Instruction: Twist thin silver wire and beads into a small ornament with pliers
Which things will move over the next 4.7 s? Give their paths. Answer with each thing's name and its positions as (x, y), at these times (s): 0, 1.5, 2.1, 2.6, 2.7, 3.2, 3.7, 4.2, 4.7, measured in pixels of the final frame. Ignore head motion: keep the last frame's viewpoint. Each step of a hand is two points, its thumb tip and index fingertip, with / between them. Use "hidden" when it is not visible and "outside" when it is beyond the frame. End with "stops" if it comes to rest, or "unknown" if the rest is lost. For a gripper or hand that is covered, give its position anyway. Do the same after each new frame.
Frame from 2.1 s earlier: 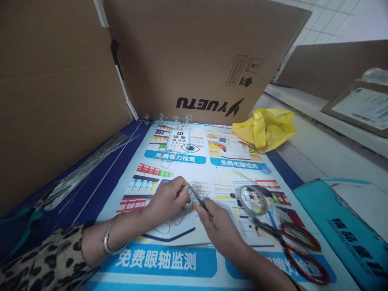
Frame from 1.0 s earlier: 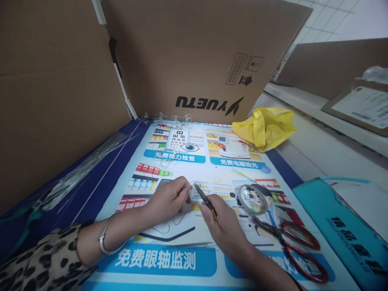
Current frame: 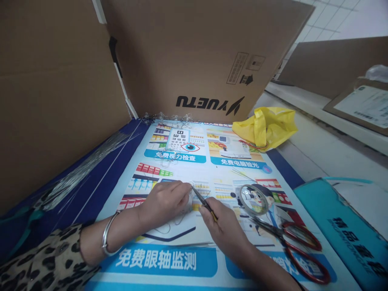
yellow-handled needle-nose pliers: (207, 206) (207, 203) (209, 202) (207, 205) (206, 208) (200, 202) (201, 204) (211, 194) (210, 195)
left hand: (184, 191)/(187, 195) (184, 183)/(183, 193) (184, 190)/(185, 196) (185, 190)/(184, 197) (182, 188)/(181, 195) (183, 200)/(182, 204) (185, 201)/(182, 207) (183, 184)/(185, 191) (181, 188)/(184, 187)
right hand: (202, 207)/(206, 216) (203, 205)/(208, 216) (203, 204)/(208, 213) (202, 206)/(206, 214) (202, 208)/(206, 215) (197, 204)/(195, 199) (194, 206)/(195, 211) (206, 197)/(206, 197) (207, 198)/(209, 198)

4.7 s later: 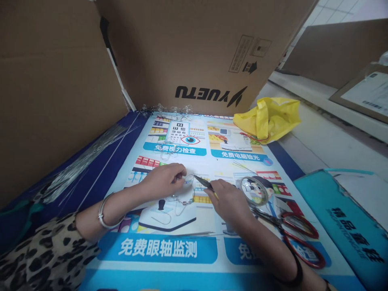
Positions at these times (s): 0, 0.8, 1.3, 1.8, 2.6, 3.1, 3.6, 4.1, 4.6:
beaded silver wire ornament: (187, 191) (187, 192) (186, 190) (187, 194) (187, 190) (192, 192) (194, 195) (196, 198) (197, 199)
left hand: (182, 180)/(185, 180) (182, 181)/(182, 183) (186, 181)/(187, 177) (191, 182)/(186, 190) (189, 181)/(185, 184) (191, 184)/(186, 188) (192, 186)/(189, 189) (192, 189)/(189, 193) (195, 190)/(191, 193)
right hand: (207, 190)/(210, 190) (208, 191)/(211, 190) (208, 188)/(210, 187) (207, 189)/(209, 189) (205, 191)/(208, 192) (205, 189)/(207, 192) (201, 194)/(202, 186) (206, 188)/(204, 190) (205, 191)/(205, 196)

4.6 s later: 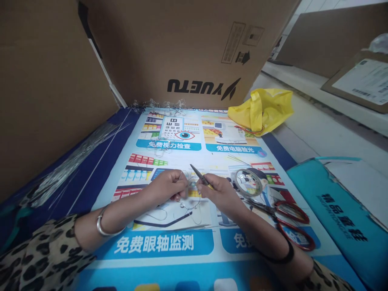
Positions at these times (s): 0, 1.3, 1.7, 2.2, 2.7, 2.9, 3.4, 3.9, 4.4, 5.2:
yellow-handled needle-nose pliers: (205, 181) (203, 181) (202, 181) (204, 183) (204, 188) (203, 187) (201, 184) (200, 185) (204, 187) (201, 189)
beaded silver wire ornament: (192, 194) (191, 199) (190, 198) (190, 195) (186, 191) (186, 190) (187, 185) (183, 184) (180, 182) (177, 188)
left hand: (189, 185)/(186, 188) (194, 186)/(189, 187) (191, 190)/(186, 185) (191, 184)/(189, 185) (189, 179)/(184, 178) (188, 179)/(183, 178) (186, 174)/(181, 173) (183, 173)/(180, 170) (185, 177)/(182, 168) (181, 183)/(179, 172)

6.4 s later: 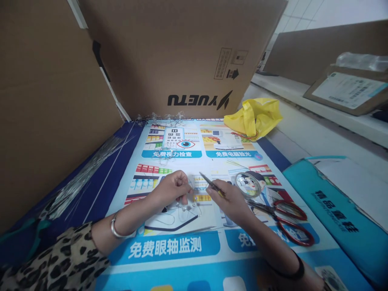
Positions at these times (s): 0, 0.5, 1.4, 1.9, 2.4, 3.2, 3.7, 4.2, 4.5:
yellow-handled needle-nose pliers: (214, 187) (202, 181) (200, 181) (223, 183) (212, 186) (208, 187) (208, 182) (206, 184) (205, 185)
left hand: (192, 188)/(188, 186) (198, 187)/(195, 194) (196, 185)/(191, 191) (186, 180)/(184, 187) (184, 180)/(182, 184) (187, 184)/(192, 181) (184, 171)/(183, 172) (188, 175)/(185, 176) (188, 176)/(184, 178)
right hand: (208, 189)/(210, 194) (197, 187)/(197, 186) (198, 185)/(199, 188) (221, 186)/(223, 184) (212, 189)/(215, 190) (208, 191)/(212, 191) (205, 185)/(208, 183) (204, 188)/(207, 186) (203, 189)/(206, 187)

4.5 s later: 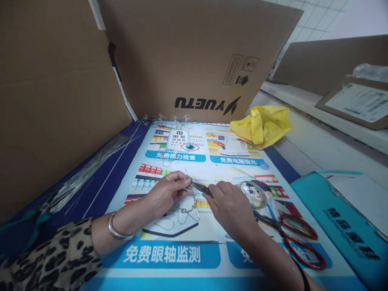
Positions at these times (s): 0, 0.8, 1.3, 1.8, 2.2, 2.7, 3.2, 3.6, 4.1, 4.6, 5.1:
yellow-handled needle-nose pliers: (209, 192) (207, 191) (215, 187) (205, 190) (213, 185) (200, 188) (200, 191) (203, 188) (204, 188) (207, 185) (210, 181)
beaded silver wire ornament: (189, 200) (190, 201) (197, 201) (194, 205) (189, 200) (187, 202) (190, 203) (191, 203) (191, 204) (195, 206) (197, 206)
left hand: (191, 181)/(187, 182) (190, 179)/(188, 182) (193, 195)/(196, 201) (191, 197)/(194, 200) (183, 184)/(186, 181) (184, 190)/(184, 191) (183, 190)/(182, 193) (184, 193)/(185, 193) (185, 193)/(184, 195) (187, 195)/(191, 196) (192, 197)/(192, 198)
right hand: (206, 195)/(209, 194) (205, 193)/(209, 193) (208, 192)/(205, 188) (200, 197)/(201, 197) (209, 188)/(209, 189) (201, 188)/(196, 187) (200, 192)/(195, 191) (203, 190)/(197, 187) (199, 191)/(197, 188) (201, 189)/(200, 187) (205, 186)/(202, 184)

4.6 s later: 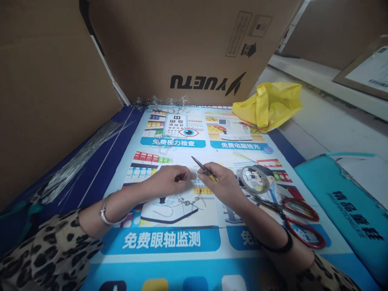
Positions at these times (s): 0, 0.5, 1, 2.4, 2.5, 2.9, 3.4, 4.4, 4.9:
yellow-handled needle-nose pliers: (207, 171) (210, 167) (212, 165) (212, 185) (213, 185) (213, 187) (213, 187) (219, 186) (218, 188)
beaded silver wire ornament: (195, 193) (197, 194) (197, 194) (196, 193) (196, 193) (196, 196) (195, 195) (193, 185) (194, 188)
left hand: (185, 183)/(190, 183) (191, 184)/(191, 185) (197, 182)/(193, 186) (194, 182)/(190, 188) (195, 182)/(190, 188) (198, 184)/(194, 191) (195, 185)/(191, 192) (193, 175)/(188, 180) (195, 177)/(189, 183)
right hand: (201, 175)/(199, 174) (205, 173)/(202, 171) (205, 173)/(205, 171) (218, 186)/(212, 180) (218, 185)/(212, 179) (218, 187)/(212, 180) (219, 185)/(212, 180) (219, 189)/(218, 187) (219, 191)/(217, 188)

